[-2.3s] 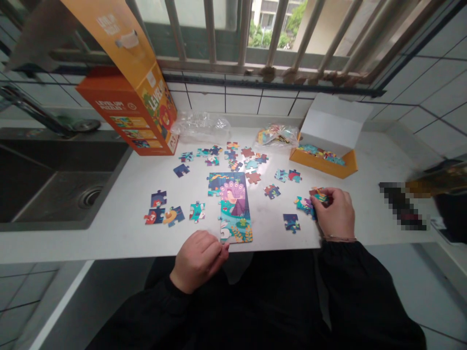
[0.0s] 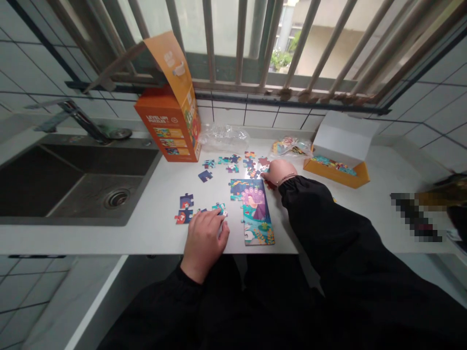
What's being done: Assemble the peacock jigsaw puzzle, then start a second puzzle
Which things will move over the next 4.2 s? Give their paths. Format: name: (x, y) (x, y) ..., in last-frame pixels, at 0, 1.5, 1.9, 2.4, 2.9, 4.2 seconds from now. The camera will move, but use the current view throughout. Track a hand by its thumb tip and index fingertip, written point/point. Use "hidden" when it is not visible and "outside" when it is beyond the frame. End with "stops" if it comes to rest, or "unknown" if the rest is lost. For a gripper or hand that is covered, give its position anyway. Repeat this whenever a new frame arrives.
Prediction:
teal puzzle piece with rabbit ears: (220, 210) (212, 202) (214, 206) (212, 212) (217, 221) (218, 218)
left hand: (224, 224)/(226, 221) (228, 226)/(230, 209) (218, 220)/(217, 197) (212, 220)/(215, 206) (212, 230)/(219, 222) (218, 232)/(223, 226)

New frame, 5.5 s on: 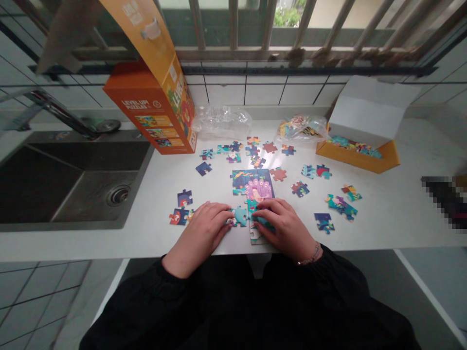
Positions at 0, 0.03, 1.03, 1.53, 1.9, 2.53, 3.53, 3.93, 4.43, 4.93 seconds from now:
puzzle piece with white rabbit: (233, 157) (233, 157) (233, 157) (233, 157) (233, 157) (233, 157) (233, 157) (237, 154) (242, 174) (241, 220)
left hand: (230, 224)/(235, 220) (230, 224)/(236, 220) (234, 228)/(238, 223) (234, 229)/(240, 222) (234, 232)/(240, 221) (234, 232)/(241, 218) (240, 175)/(234, 171) (242, 158)/(230, 153) (249, 178)/(247, 172) (254, 227)/(255, 205)
right hand: (258, 222)/(253, 218) (258, 222)/(253, 218) (255, 230)/(247, 224) (253, 232)/(244, 224) (254, 232)/(245, 223) (254, 233)/(245, 217) (261, 219)/(256, 207) (262, 217)/(259, 206) (266, 215)/(264, 200) (256, 235)/(255, 222)

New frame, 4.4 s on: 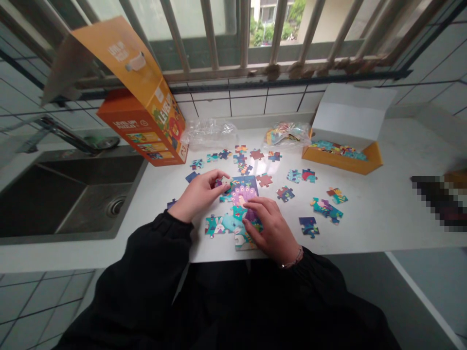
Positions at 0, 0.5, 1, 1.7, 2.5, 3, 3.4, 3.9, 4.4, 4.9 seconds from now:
puzzle piece with white rabbit: (224, 183) (222, 228) (227, 243) (228, 245) (226, 243) (233, 241) (236, 238) (236, 236) (230, 239) (230, 239)
left hand: (231, 186)/(230, 180) (233, 234)/(236, 212) (230, 255)/(230, 237) (228, 255)/(232, 244) (228, 255)/(232, 238) (231, 248)/(238, 231) (233, 248)/(242, 230) (238, 267)/(242, 235) (233, 257)/(235, 240) (220, 210)/(223, 205)
right hand: (246, 221)/(243, 207) (236, 241)/(233, 228) (234, 251)/(237, 238) (242, 236)/(238, 236) (238, 246)/(236, 233) (238, 241)/(238, 235) (249, 233)/(247, 231) (251, 230)/(250, 232) stops

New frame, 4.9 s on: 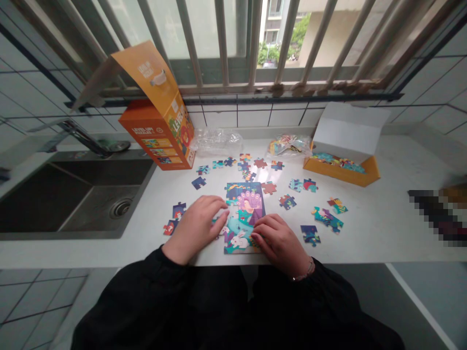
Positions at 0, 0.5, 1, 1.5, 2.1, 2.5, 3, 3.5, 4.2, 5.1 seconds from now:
teal and light blue puzzle piece: (218, 164) (220, 163) (219, 166) (225, 185) (241, 228) (255, 234) (285, 223) (285, 228) stops
purple and green puzzle piece: (323, 215) (323, 215) (323, 215) (323, 215) (323, 215) (323, 215) (323, 215) (324, 213) (223, 241) (218, 243)
left hand: (226, 213)/(228, 209) (219, 167)/(221, 160) (217, 170)/(217, 165) (233, 189)/(225, 187) (243, 229)/(243, 222) (252, 241)/(251, 230) (205, 238)/(205, 230) (205, 235)/(204, 229) (214, 255)/(215, 239) (209, 250)/(211, 244)
right hand: (254, 235)/(253, 238) (254, 234)/(254, 237) (253, 235)/(254, 238) (255, 234)/(253, 227) (250, 246)/(251, 222) (262, 246)/(261, 226) (292, 230)/(297, 210) (323, 216)/(328, 204) (219, 255)/(223, 236) (225, 247)/(221, 243)

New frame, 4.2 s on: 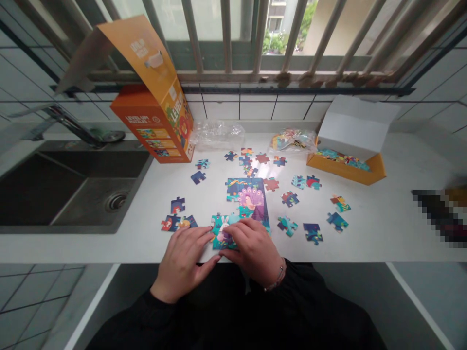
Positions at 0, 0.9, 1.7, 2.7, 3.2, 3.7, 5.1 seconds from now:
left hand: (214, 253)/(215, 236) (208, 247)/(211, 241) (211, 254)/(221, 240) (213, 259)/(224, 241) (216, 260)/(219, 235) (219, 261)/(222, 236) (256, 259)/(263, 226)
right hand: (219, 252)/(224, 233) (226, 245)/(222, 240) (227, 246)/(223, 247) (235, 243)/(227, 247) (244, 241)/(235, 248) (308, 246)/(301, 248) (297, 232)/(300, 226)

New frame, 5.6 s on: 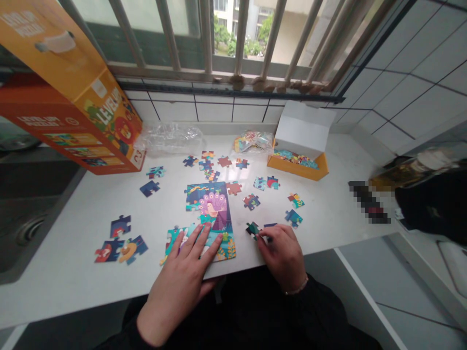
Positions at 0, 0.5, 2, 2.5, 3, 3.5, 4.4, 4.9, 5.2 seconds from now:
teal and light blue puzzle piece: (253, 229) (256, 218) (256, 218) (256, 218) (256, 218) (256, 218) (264, 220) (266, 219) (270, 220)
dark blue puzzle piece: (269, 227) (269, 227) (263, 223) (260, 224) (257, 224) (251, 223) stops
left hand: (215, 270)/(223, 238) (215, 272)/(222, 238) (225, 280)/(228, 241) (226, 283)/(228, 242) (225, 282)/(227, 241) (224, 277)/(228, 240) stops
right hand: (262, 238)/(260, 234) (279, 235)/(282, 220) (266, 231)/(274, 230) (261, 234)/(269, 230) (262, 232)/(268, 227) (263, 232)/(257, 225) (263, 226)/(269, 218) (264, 225)/(272, 219) (270, 225)/(273, 221)

